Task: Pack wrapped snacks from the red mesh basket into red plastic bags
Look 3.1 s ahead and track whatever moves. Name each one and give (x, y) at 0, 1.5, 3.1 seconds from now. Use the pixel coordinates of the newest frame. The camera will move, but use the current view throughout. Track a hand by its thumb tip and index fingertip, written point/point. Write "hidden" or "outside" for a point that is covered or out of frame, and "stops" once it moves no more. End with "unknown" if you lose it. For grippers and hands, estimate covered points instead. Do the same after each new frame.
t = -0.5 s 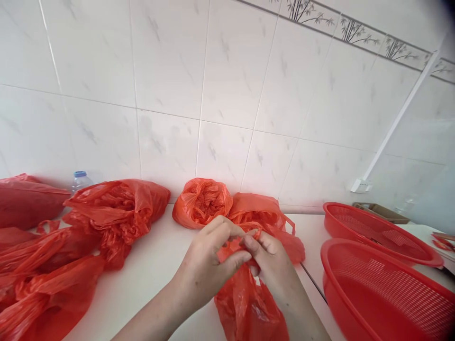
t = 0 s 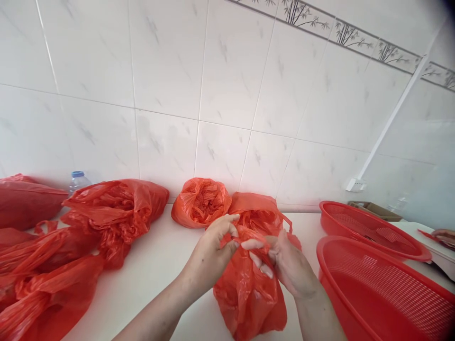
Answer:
filled red plastic bag: (249, 292) (256, 283) outside
left hand: (234, 240)/(236, 244) (261, 332)/outside outside
right hand: (275, 229)/(247, 246) (259, 240)/(260, 241) unknown

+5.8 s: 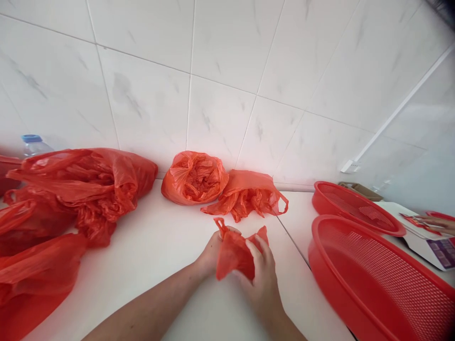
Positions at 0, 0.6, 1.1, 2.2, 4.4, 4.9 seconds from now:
empty red plastic bag: (237, 253) (246, 239) (252, 236) (258, 241) (254, 263) (245, 266)
left hand: (240, 236)/(240, 236) (222, 219)/(219, 219) (224, 219)/(225, 218) (213, 213)/(213, 218) (223, 233)/(229, 232) (243, 222)/(233, 232)
right hand: (239, 268)/(247, 243) (279, 245)/(278, 249) (284, 237)/(275, 233) (288, 243)/(286, 239) (267, 324)/(259, 323) (268, 305)/(263, 318)

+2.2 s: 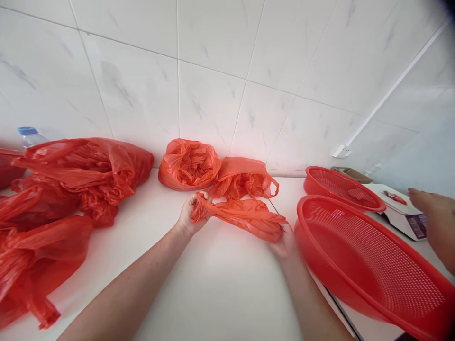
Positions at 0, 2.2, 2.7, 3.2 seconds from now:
empty red plastic bag: (245, 217) (240, 236) (231, 236) (243, 257)
left hand: (205, 195)/(205, 199) (213, 210)/(218, 208) (230, 200)/(221, 209) unknown
right hand: (274, 219)/(273, 216) (252, 281)/(246, 281) (253, 267)/(249, 277) (242, 238)/(247, 240)

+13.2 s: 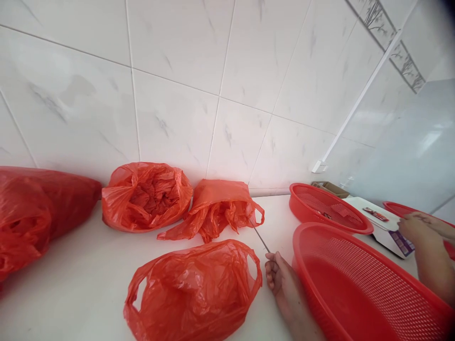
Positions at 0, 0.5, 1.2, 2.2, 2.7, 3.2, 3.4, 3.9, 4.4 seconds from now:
empty red plastic bag: (193, 290) (193, 290) (202, 284) (203, 307) (209, 315) (197, 326) (197, 332) (200, 336) (200, 336)
right hand: (275, 252)/(268, 257) (276, 252)/(269, 256) (195, 303)/(186, 299) outside/(206, 288) (223, 284)/(220, 263) (240, 265)/(237, 275) (247, 257)/(243, 267) (236, 262)/(228, 270) (234, 262)/(231, 282)

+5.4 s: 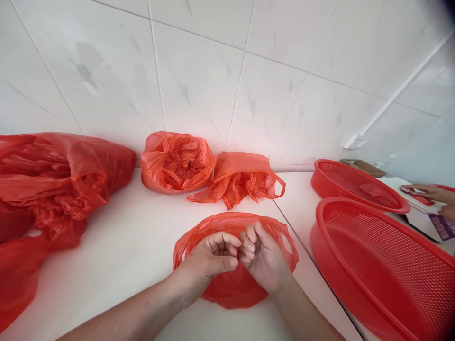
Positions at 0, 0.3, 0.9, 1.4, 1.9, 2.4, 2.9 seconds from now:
empty red plastic bag: (235, 263) (235, 263) (235, 263) (235, 263) (213, 251) (210, 255) (212, 257)
left hand: (244, 263)/(239, 248) (241, 257)/(237, 248) (241, 258)/(242, 248) (230, 254)/(239, 245) (168, 242)/(186, 233) (191, 271)/(205, 253) (171, 266)/(179, 246)

